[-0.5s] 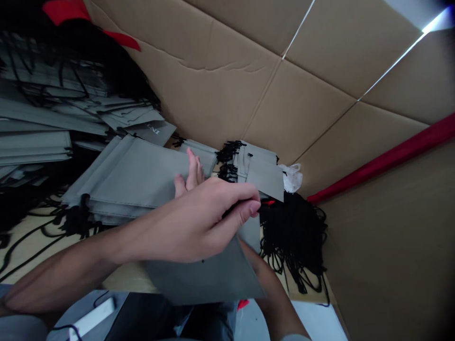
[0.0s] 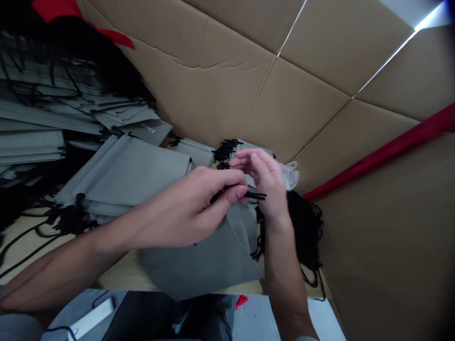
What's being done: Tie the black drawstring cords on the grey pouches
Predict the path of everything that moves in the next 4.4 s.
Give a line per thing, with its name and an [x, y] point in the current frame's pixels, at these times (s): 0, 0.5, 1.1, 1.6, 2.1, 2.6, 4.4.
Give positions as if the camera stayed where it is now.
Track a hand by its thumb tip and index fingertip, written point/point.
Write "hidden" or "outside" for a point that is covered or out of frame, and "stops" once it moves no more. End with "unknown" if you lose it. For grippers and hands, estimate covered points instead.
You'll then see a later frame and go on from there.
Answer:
grey pouch with black drawstring: [199, 254] [201, 249] [200, 242] [194, 248] [273, 204] [241, 208] [179, 252]
grey pouch with black drawstring: [244, 224] [244, 224] [244, 224] [244, 224] [244, 224] [244, 224] [246, 242]
left hand: [243, 190]/[229, 212] [245, 190]/[237, 210] [242, 188]/[233, 205] [240, 184]/[237, 200] [247, 162]/[243, 195] [243, 168]/[252, 169] [220, 182]/[219, 195]
right hand: [250, 150]/[236, 157] [247, 206]/[249, 193] [261, 192]/[264, 181] [236, 223]/[246, 216] [286, 242]/[294, 253] [263, 202]/[263, 206] [231, 201]/[236, 195]

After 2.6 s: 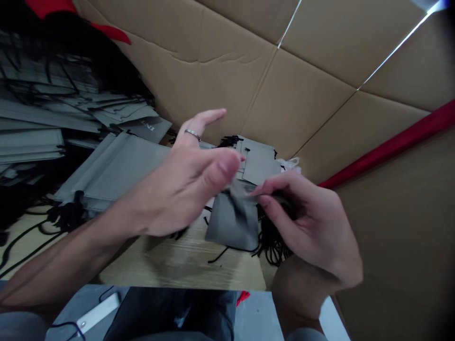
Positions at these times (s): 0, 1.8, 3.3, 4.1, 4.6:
grey pouch with black drawstring: [238, 204] [175, 248] [177, 234] [177, 234] [183, 238]
grey pouch with black drawstring: [232, 230] [245, 239] [241, 245] [245, 242] [244, 239]
left hand: [238, 161]/[250, 164] [217, 178]/[217, 190] [208, 191]/[214, 206] [212, 189]/[212, 203] [224, 183]/[219, 200]
right hand: [261, 198]/[262, 202] [230, 197]/[236, 192] [240, 205]/[247, 208] [247, 196]/[252, 202] [234, 180]/[236, 188]

